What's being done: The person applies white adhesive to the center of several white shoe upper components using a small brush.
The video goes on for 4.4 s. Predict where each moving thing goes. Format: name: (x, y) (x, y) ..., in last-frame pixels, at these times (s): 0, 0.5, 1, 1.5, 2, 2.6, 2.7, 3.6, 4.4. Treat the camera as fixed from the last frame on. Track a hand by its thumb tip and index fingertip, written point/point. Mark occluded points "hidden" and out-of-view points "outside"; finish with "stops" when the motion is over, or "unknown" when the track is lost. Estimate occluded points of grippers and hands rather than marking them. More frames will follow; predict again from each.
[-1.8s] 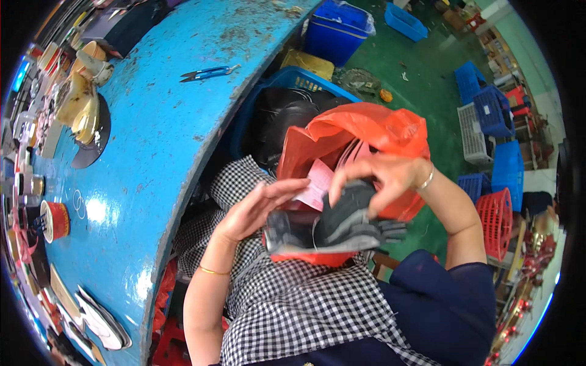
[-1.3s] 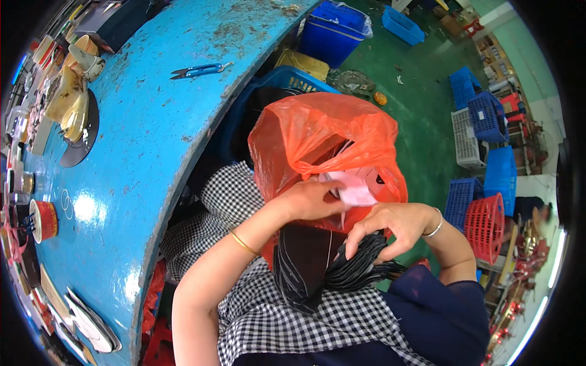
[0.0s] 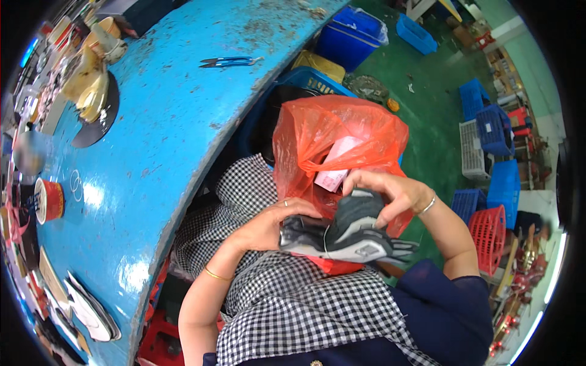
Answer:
stack of white shoe uppers: (346, 236) (174, 204) (122, 249) (132, 275) (134, 276) (133, 198) (136, 194) (121, 199) (122, 201)
rubber band: (326, 240) (183, 231) (117, 255) (96, 224) (86, 205) (78, 186) stops
small metal glue applicator: hidden hidden (81, 110) (81, 110) (81, 110) (81, 110) (81, 110) (86, 99) (105, 198)
white shoe upper: hidden (166, 210) (129, 244) (146, 270) (151, 273) (136, 197) (138, 193) (124, 199) (93, 263)
left hand: (300, 248)/(319, 212) (155, 259)/(152, 213) (114, 284)/(113, 266) (114, 302)/(109, 277) (114, 300)/(112, 271) (118, 224)/(124, 213) (127, 219)/(131, 214) (163, 253)/(134, 231) (171, 240)/(147, 218)
right hand: (380, 231)/(341, 194) (143, 121)/(133, 120) (130, 248)/(126, 241) (89, 207)/(95, 203) (65, 207)/(68, 203) (83, 98)/(84, 90) (87, 112)/(83, 99) (92, 97)/(91, 90) (114, 199)/(105, 187)

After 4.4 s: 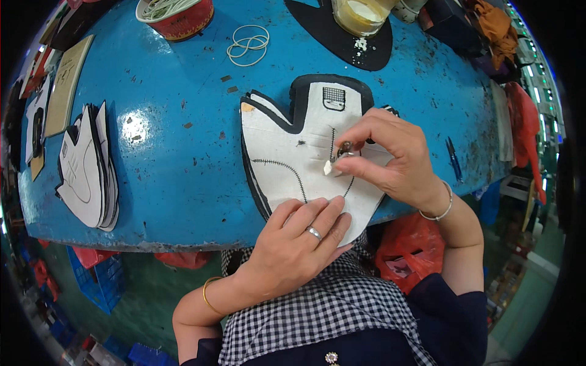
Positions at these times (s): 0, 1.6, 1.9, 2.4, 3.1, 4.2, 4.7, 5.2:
small metal glue applicator: (339, 156) (345, 126) (390, 48) (382, 11) (349, 107) (344, 148) (348, 176) (382, 7)
white shoe upper: hidden (323, 162) (320, 164) (179, 161) (179, 165) hidden hidden hidden
white shoe upper: hidden hidden hidden hidden hidden (323, 160) (323, 160) (185, 166)
left hand: (336, 246)/(346, 217) (315, 244)/(330, 216) (315, 233)/(340, 207) (203, 217)/(197, 197) (313, 246)/(329, 215) (333, 249)/(346, 218) (327, 242)/(343, 218) (205, 242)/(191, 226)
right hand: (339, 165)/(344, 140) (339, 123)/(349, 106) (399, 48)/(395, 38) (386, 9)/(392, 5) (344, 120)/(355, 105) (342, 153)/(345, 133) (350, 175)/(356, 158) (377, 2)/(384, 2)

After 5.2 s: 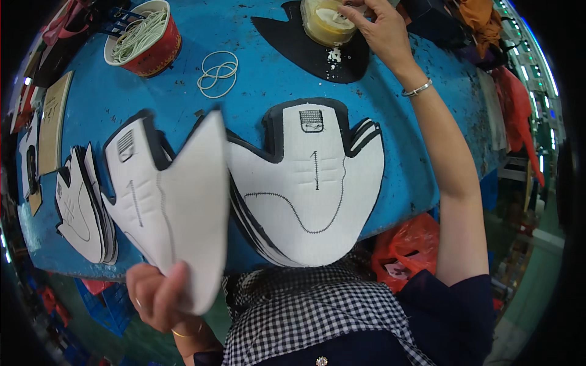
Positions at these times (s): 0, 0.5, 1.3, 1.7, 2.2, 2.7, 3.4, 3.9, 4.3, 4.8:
small metal glue applicator: (353, 11) (342, 143) (368, 155) (341, 166) (344, 159) (327, 176) (357, 113) (350, 18) (356, 83) (322, 150)
white shoe upper: (311, 183) (311, 183) (301, 203) (168, 204) (62, 236) (160, 207) (160, 207) (160, 207) hidden hidden
white shoe upper: hidden hidden hidden (306, 188) (306, 188) (306, 188) (304, 193) (285, 233) (151, 245) (169, 217)
left hand: (199, 274)/(183, 264) (309, 267)/(312, 244) (306, 265)/(319, 244) (180, 251)/(175, 242) (81, 286)/(79, 295) (315, 279)/(319, 250) (308, 259)/(328, 238) (270, 300)/(291, 279) (163, 302)/(137, 289) (322, 262)/(330, 235)
right hand: (348, 7)/(354, 5) (347, 134)/(346, 121) (362, 167)/(367, 145) (339, 171)/(342, 156) (345, 162)/(346, 145) (327, 183)/(328, 166) (362, 111)/(358, 95) (351, 15)/(357, 9) (369, 69)/(365, 64) (319, 158)/(325, 139)

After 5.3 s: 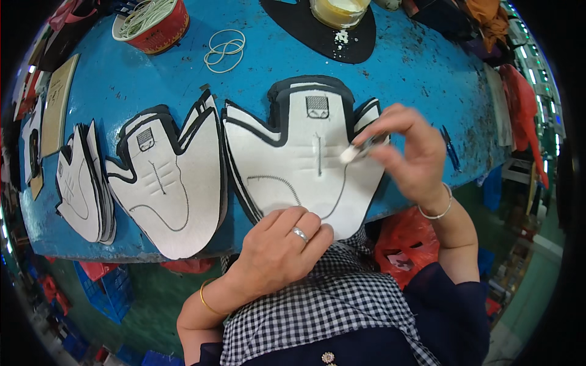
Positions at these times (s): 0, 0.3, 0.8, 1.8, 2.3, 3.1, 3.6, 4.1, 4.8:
small metal glue applicator: (363, 146) (387, 128) (340, 146) (368, 57) outside (321, 109) (391, 114) (325, 150) (368, 8)
white shoe upper: (311, 172) (292, 198) (172, 182) (170, 186) hidden hidden hidden hidden hidden
white shoe upper: hidden (318, 112) (318, 112) (308, 167) (151, 182) (162, 179) (162, 179) hidden hidden
white shoe upper: hidden hidden hidden hidden (313, 160) (313, 160) (276, 210) (165, 181) (165, 181)
white shoe upper: hidden hidden hidden hidden hidden hidden (334, 143) (334, 143) (311, 179)
left hand: (313, 242)/(321, 228) (286, 258)/(305, 237) (203, 240)/(190, 216) (309, 236)/(326, 214) (184, 251)/(170, 240) (320, 239)/(330, 213) (266, 278)/(284, 261) (326, 251)/(338, 220) (310, 239)/(332, 210)
right hand: (359, 156)/(365, 139) (395, 124)/(391, 112) (343, 150)/(345, 135) (370, 57)/(369, 48) outside (319, 122)/(326, 103) (387, 112)/(387, 99) (324, 157)/(327, 139) (375, 11)/(373, 9)

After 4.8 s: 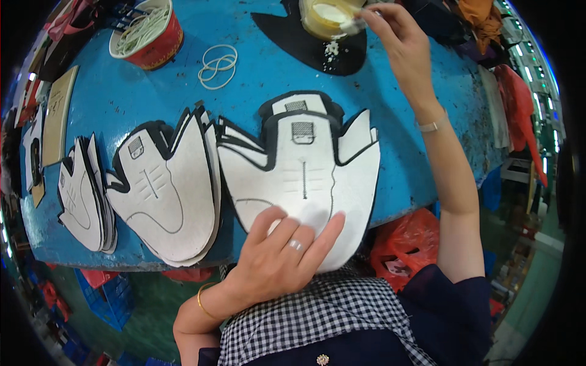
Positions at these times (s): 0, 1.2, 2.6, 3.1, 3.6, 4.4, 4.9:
small metal glue applicator: (359, 18) (314, 123) (322, 178) (347, 7) (369, 47) (325, 181) (360, 143)
white shoe upper: (302, 192) (164, 191) hidden hidden hidden hidden hidden
white shoe upper: hidden hidden (302, 182) (292, 215) (167, 190) stops
white shoe upper: hidden hidden hidden (304, 179) (304, 179) (304, 179) (218, 235)
left hand: (303, 249)/(325, 222) (323, 248)/(331, 223) (312, 258)/(322, 234) (277, 279)/(307, 261) (282, 263)/(280, 236) (298, 254)/(311, 233) (229, 292)/(231, 287)
right hand: (366, 21)/(363, 19) (313, 136)/(318, 116) (319, 182)/(323, 168) (351, 4)/(356, 2) (369, 43)/(368, 40) (327, 185)/(329, 170) (364, 140)/(365, 127)

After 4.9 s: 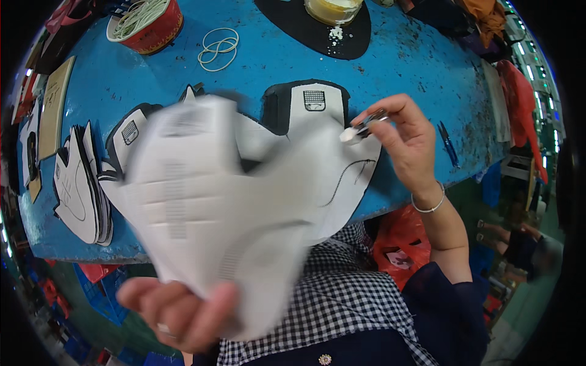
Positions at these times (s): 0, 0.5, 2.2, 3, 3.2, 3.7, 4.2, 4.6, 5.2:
small metal glue applicator: (363, 127) (320, 137) (312, 147) (358, 128) (328, 158) (319, 166) outside outside (308, 129)
white shoe upper: (215, 220) (167, 188) hidden hidden hidden hidden hidden hidden hidden
white shoe upper: hidden hidden (298, 168) (193, 186) (158, 175) (158, 175) (158, 175) hidden hidden
white shoe upper: hidden hidden hidden (299, 170) (299, 170) (299, 170) (302, 202) (155, 164) (155, 170)
left hand: (227, 282)/(229, 277) (311, 243)/(324, 211) (305, 243)/(312, 219) (222, 269)/(217, 258) (255, 252)/(249, 223) (302, 248)/(311, 222) (292, 264)/(314, 239) (212, 227)/(200, 209) (295, 243)/(302, 221)
right hand: (368, 123)/(368, 111) (321, 145)/(325, 127) (309, 150)/(316, 135) (361, 124)/(361, 114) (327, 163)/(331, 148) (314, 165)/(324, 152) outside outside (306, 140)/(315, 126)

